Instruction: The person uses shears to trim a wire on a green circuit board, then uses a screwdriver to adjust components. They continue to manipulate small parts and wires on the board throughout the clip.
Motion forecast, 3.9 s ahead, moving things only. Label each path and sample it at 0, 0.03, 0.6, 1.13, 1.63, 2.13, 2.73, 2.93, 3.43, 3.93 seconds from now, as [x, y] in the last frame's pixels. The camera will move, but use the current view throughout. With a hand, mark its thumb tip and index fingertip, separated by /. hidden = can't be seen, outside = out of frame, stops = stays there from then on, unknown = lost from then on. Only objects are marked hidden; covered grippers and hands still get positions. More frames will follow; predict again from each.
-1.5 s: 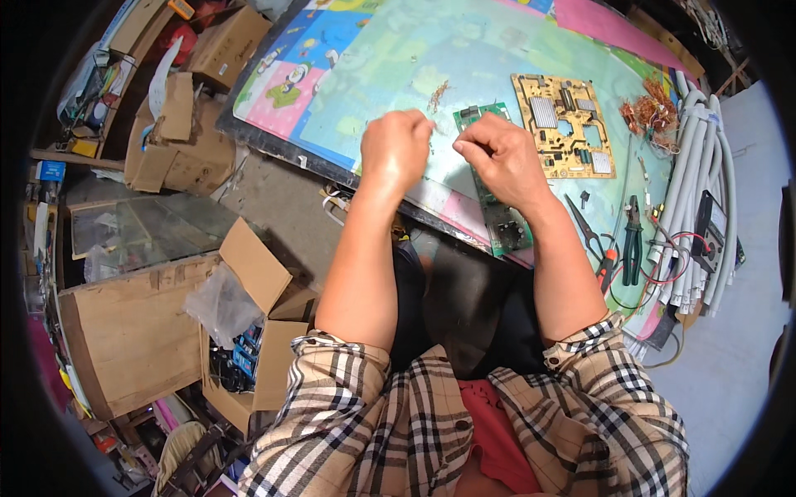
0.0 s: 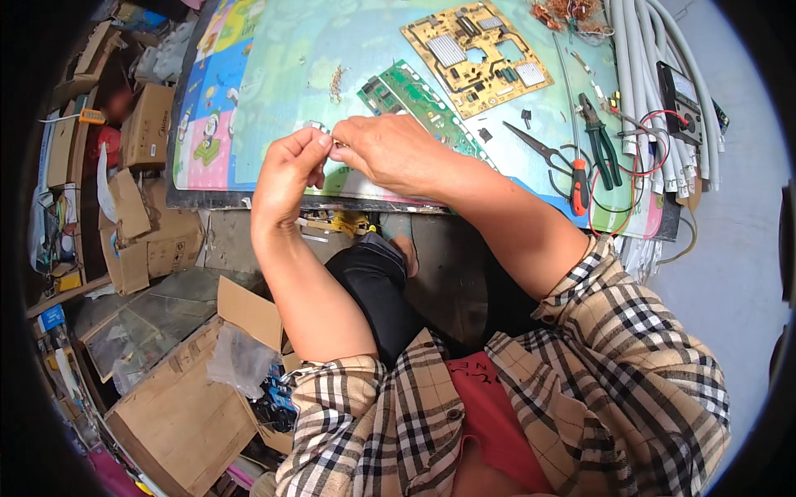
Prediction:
green circuit board: [425, 122] [425, 122] [425, 122] [425, 122] [425, 122] [425, 122] [431, 139] [432, 138] [438, 140] [433, 133]
left hand: [328, 136]/[329, 155] [327, 137]/[328, 157] [380, 152]/[369, 163] [329, 118]/[335, 132] [326, 83]/[308, 76] [402, 159]/[392, 151] [425, 187]/[424, 178] [428, 186]/[427, 180] [423, 179]/[425, 174] [410, 174]/[412, 166]
right hand: [343, 156]/[338, 135] [342, 156]/[342, 139] [379, 142]/[395, 157] [415, 53]/[413, 71] [351, 224]/[350, 217] [383, 309]/[373, 300] [404, 323]/[394, 308] [408, 323]/[400, 309] [404, 326]/[390, 311] [397, 320]/[377, 303]

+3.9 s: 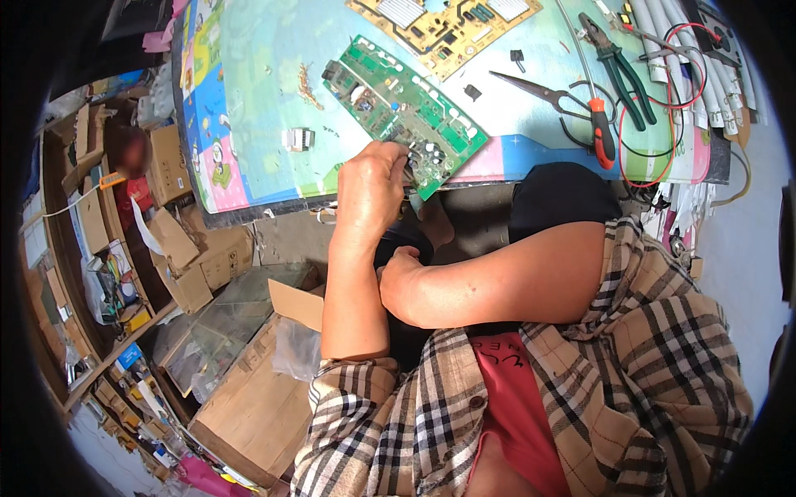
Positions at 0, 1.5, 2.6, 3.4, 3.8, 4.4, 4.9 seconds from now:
green circuit board: [404, 114] [370, 94] [248, 102] [273, 38] [286, 94] [277, 102] [262, 109]
left hand: [400, 160]/[401, 151] [374, 119]/[375, 116] [251, 114]/[244, 90] [273, 115]/[283, 97] [270, 114]/[285, 98] [264, 120]/[270, 93] [251, 128]/[265, 113]
right hand: [426, 307]/[406, 290] [405, 55]/[406, 54] [342, 64]/[334, 57] [369, 61]/[371, 65] [373, 69]/[391, 72] [362, 57]/[371, 70] [355, 60]/[368, 71]

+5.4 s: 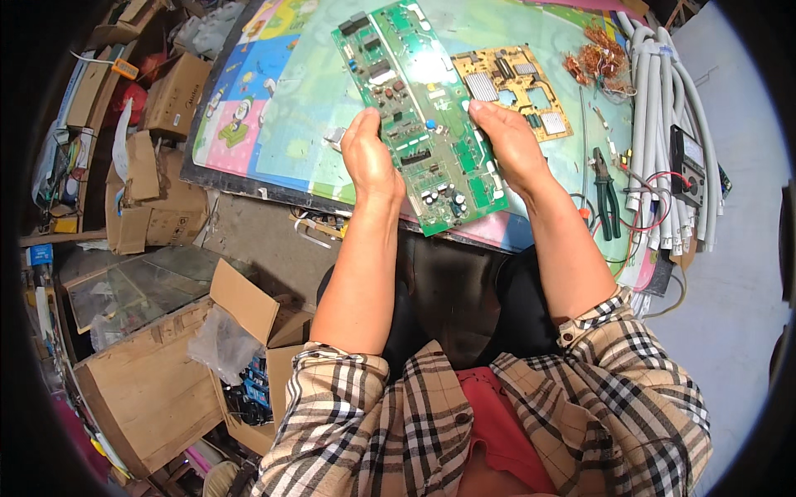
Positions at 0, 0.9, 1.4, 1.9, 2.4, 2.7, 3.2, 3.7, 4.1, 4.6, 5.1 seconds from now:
green circuit board: [420, 114] [408, 116] [398, 118] [389, 119] [389, 120] [388, 123] [389, 123] [385, 122] [392, 123] [393, 116] [398, 115]
left hand: [373, 108]/[391, 97] [358, 111]/[375, 97] [353, 113]/[365, 103] [347, 114]/[359, 103] [347, 114]/[358, 103] [345, 116]/[358, 105] [345, 115]/[358, 105] [343, 116]/[354, 107] [348, 113]/[360, 104] [355, 109]/[374, 103] [359, 107]/[374, 94]
right hand: [471, 106]/[455, 115] [467, 113]/[456, 118] [449, 151]/[443, 144] [443, 161]/[446, 127] [434, 160]/[445, 131] [430, 168]/[437, 136] [427, 163]/[435, 128] [435, 150]/[446, 126] [430, 149]/[446, 124] [424, 160]/[445, 126] [431, 148]/[446, 116]

